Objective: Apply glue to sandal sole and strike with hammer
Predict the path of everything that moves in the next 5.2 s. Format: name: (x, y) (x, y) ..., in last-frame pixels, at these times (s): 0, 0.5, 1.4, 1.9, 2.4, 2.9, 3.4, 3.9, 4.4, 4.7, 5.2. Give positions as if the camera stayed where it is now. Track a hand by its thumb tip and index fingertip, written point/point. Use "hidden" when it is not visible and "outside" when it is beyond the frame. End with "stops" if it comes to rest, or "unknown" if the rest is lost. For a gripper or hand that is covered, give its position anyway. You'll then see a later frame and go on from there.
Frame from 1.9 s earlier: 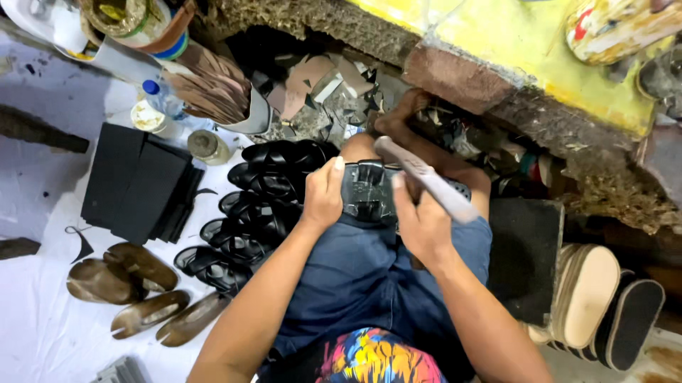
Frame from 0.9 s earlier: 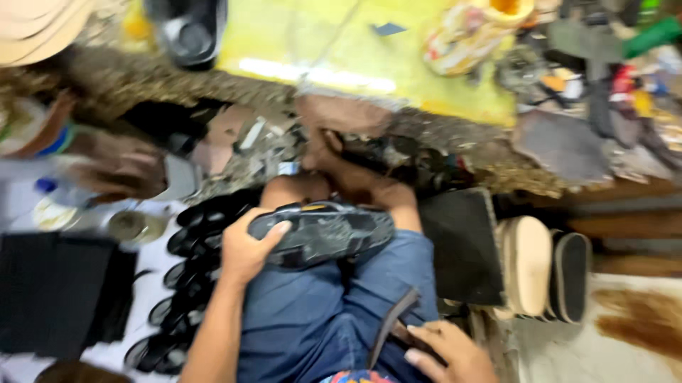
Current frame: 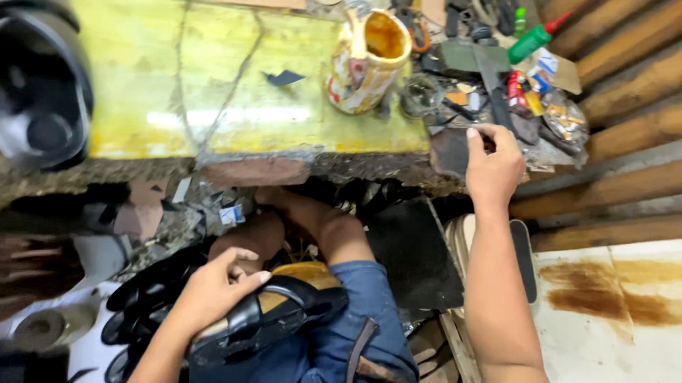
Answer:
black cross-strap sandal: (272, 317) (299, 323) (285, 330) (302, 324) (315, 299) (326, 288) (319, 291) (322, 289) (318, 291) (319, 291) (325, 289)
wooden shoe last: (298, 280) (310, 284) (305, 284) (309, 280) (314, 254) (312, 252) (309, 248) (310, 248) (306, 250) (310, 248) (313, 246)
small grey glue applicator: (385, 104) (385, 104) (420, 116) (468, 86) (447, 80) (486, 139) (360, 243) (343, 275) (336, 288) (345, 280) (363, 246)
left hand: (264, 275)/(255, 261) (290, 305)/(295, 282) (281, 293)/(293, 281) (277, 305)/(289, 278) (301, 273)/(308, 259) (299, 254)/(318, 261) (310, 263)/(309, 245) (308, 266)/(308, 246) stops
right hand: (475, 132)/(474, 129) (399, 116)/(404, 113) (436, 118)/(424, 97) (464, 85)/(477, 74) (446, 82)/(456, 70) (471, 134)/(477, 134) (358, 246)/(369, 235) (337, 276)/(346, 267) (333, 287)/(341, 279) (344, 278)/(352, 269) (363, 249)/(373, 238)

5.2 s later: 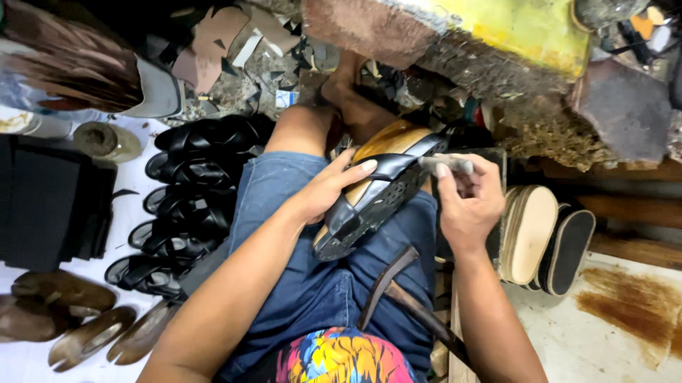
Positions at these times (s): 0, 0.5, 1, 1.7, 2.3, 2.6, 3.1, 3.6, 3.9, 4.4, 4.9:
wooden shoe last: (386, 147) (385, 153) (381, 153) (380, 152) (377, 155) (378, 153) (377, 155) (381, 155) (378, 153) (377, 155) (374, 159)
small grey glue applicator: (445, 164) (391, 219) (414, 205) (390, 217) (361, 259) (341, 266) (387, 219) (364, 244) (374, 229) (360, 251) (364, 244)
left hand: (378, 166)/(374, 147) (388, 172)/(380, 147) (382, 169)/(374, 146) (381, 166)/(378, 153) (378, 168)/(376, 159) (376, 166)/(373, 158) (377, 166)/(375, 159) (378, 166)/(378, 169) (371, 165)/(375, 180) (374, 169)/(370, 150) (377, 167)/(371, 149)
right hand: (440, 169)/(458, 160) (384, 219)/(397, 210) (403, 211)/(419, 202) (386, 224)/(400, 211) (352, 257)/(359, 247) (337, 272)/(336, 263) (388, 221)/(402, 213) (358, 246)/(372, 239) (376, 230)/(388, 221) (353, 254)/(367, 248) (361, 244)/(370, 234)

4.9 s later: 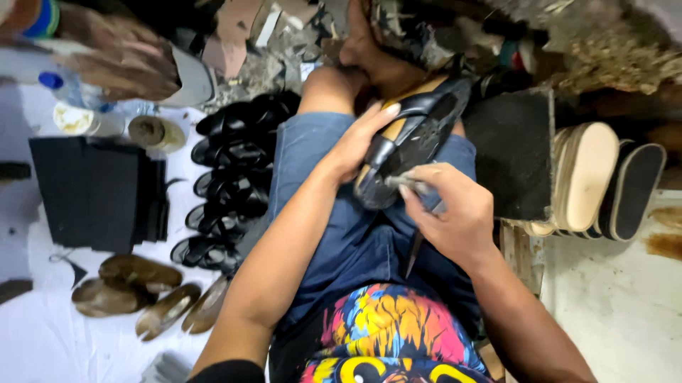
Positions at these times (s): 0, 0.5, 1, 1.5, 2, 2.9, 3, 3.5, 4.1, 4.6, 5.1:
black cross-strap sandal: (413, 143) (378, 118) (387, 94) (413, 139) (427, 148) stops
wooden shoe last: (410, 101) (384, 112) (360, 122) (372, 172) (381, 177) stops
small grey glue applicator: (409, 184) (439, 141) (478, 116) (496, 95) (492, 98) (464, 123) (459, 128) (460, 118) (477, 85) (479, 85) (474, 91)
left hand: (416, 103)/(406, 95) (330, 60)/(366, 52) (330, 64)/(361, 57) (409, 56)/(401, 98) (438, 74)/(438, 110) (433, 69)/(432, 115) (432, 70)/(432, 116) (431, 73)/(429, 117) stops
right hand: (405, 184)/(414, 172) (440, 143)/(443, 132) (483, 119)/(486, 105) (495, 95)/(510, 85) (491, 101)/(510, 90) (455, 128)/(462, 120) (455, 128)/(460, 122) (451, 122)/(458, 111) (471, 86)/(482, 73) (473, 84)/(481, 73) (466, 95)/(473, 75)

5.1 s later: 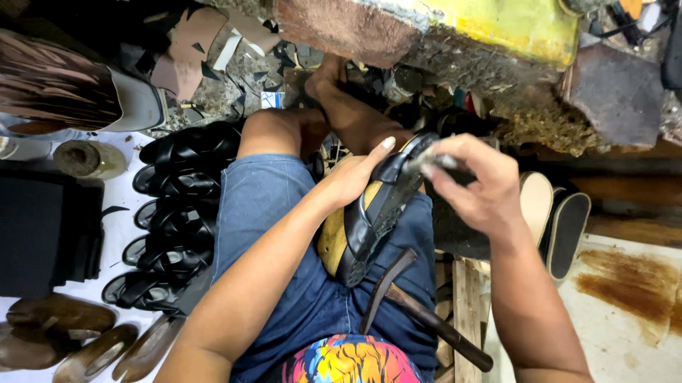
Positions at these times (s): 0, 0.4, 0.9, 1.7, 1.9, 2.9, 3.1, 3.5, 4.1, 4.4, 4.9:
black cross-strap sandal: (384, 207) (383, 208) (382, 206) (378, 203) (374, 202) (371, 207) (369, 207) (363, 198) (363, 198) (363, 202) (370, 203)
wooden shoe last: (336, 236) (334, 236) (334, 234) (331, 238) (330, 235) (329, 240) (320, 240) (301, 227) (306, 226) (305, 230) (314, 229)
small grey glue applicator: (430, 162) (425, 169) (417, 187) (425, 157) (416, 170) (676, 45) outside outside (448, 149) (426, 154) (478, 189)
left hand: (392, 143)/(387, 169) (396, 142)/(388, 172) (399, 142)/(387, 171) (403, 133)/(386, 160) (395, 131)/(382, 155) (365, 166)/(363, 175) (357, 158)/(377, 191) (359, 145)/(374, 182) (378, 152)/(373, 183) (380, 155)/(370, 188) (371, 157)/(367, 183)
right hand: (424, 164)/(430, 148) (421, 165)/(431, 154) (408, 193)/(411, 183) (420, 160)/(434, 152) (412, 170)/(425, 162) (636, 51)/(655, 48) outside outside (455, 144)/(468, 137) (427, 152)/(433, 145) (465, 188)/(466, 170)

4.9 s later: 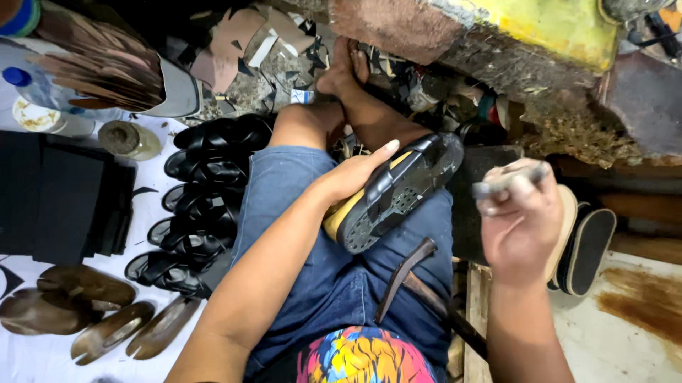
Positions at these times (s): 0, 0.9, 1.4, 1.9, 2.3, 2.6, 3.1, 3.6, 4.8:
wooden shoe last: (343, 213) (351, 219) (352, 224) (350, 223) (346, 221) stops
small grey glue applicator: (509, 182) (431, 196) (389, 236) (390, 242) (420, 208) (405, 228) (420, 205) (417, 199) (429, 192)
right hand: (497, 180)/(499, 164) (431, 199)/(443, 188) (391, 230)/(401, 224) (397, 239)/(399, 229) (416, 212)/(426, 206) (399, 224)/(406, 218) (417, 209)/(427, 196) (414, 200)/(426, 191) (424, 194)/(434, 182)

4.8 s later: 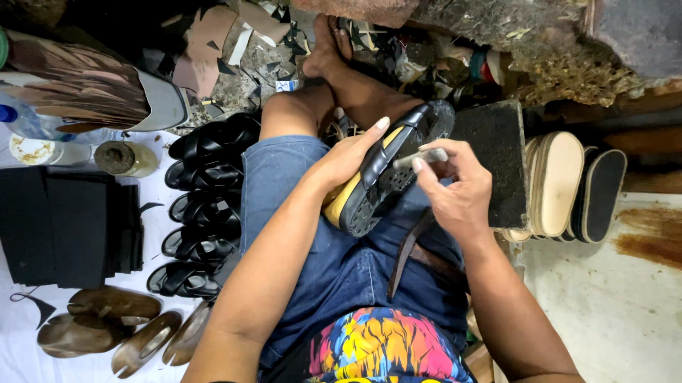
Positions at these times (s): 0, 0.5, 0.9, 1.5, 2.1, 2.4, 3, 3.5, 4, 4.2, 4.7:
black cross-strap sandal: (396, 168) (389, 168) (391, 169) (283, 164) (329, 121) (365, 42) (285, 79) (276, 79) (288, 81) (289, 80) (257, 127)
wooden shoe last: (341, 200) (339, 202) (341, 203) hidden hidden hidden (333, 71) (325, 61) (350, 78) (351, 84) (316, 151)
small grey glue applicator: (420, 159) (438, 127) (531, 153) outside outside stops
left hand: (395, 121)/(390, 145) (394, 119)/(387, 146) (362, 121)/(380, 145) (286, 132)/(336, 141) (283, 125)/(311, 99) (230, 80)/(246, 11) (262, 71)/(261, 55) (265, 83)/(270, 76) (268, 88)/(276, 77) (266, 90)/(285, 83) (219, 131)/(235, 116)
right hand: (417, 162)/(425, 148) (431, 137)/(440, 123) (535, 152)/(544, 153) outside (377, 163)/(361, 162) (387, 100)/(381, 81) (350, 52)/(364, 61) (321, 88)/(342, 15) (373, 142)/outside (383, 62)/(373, 31) (349, 156)/(339, 106)

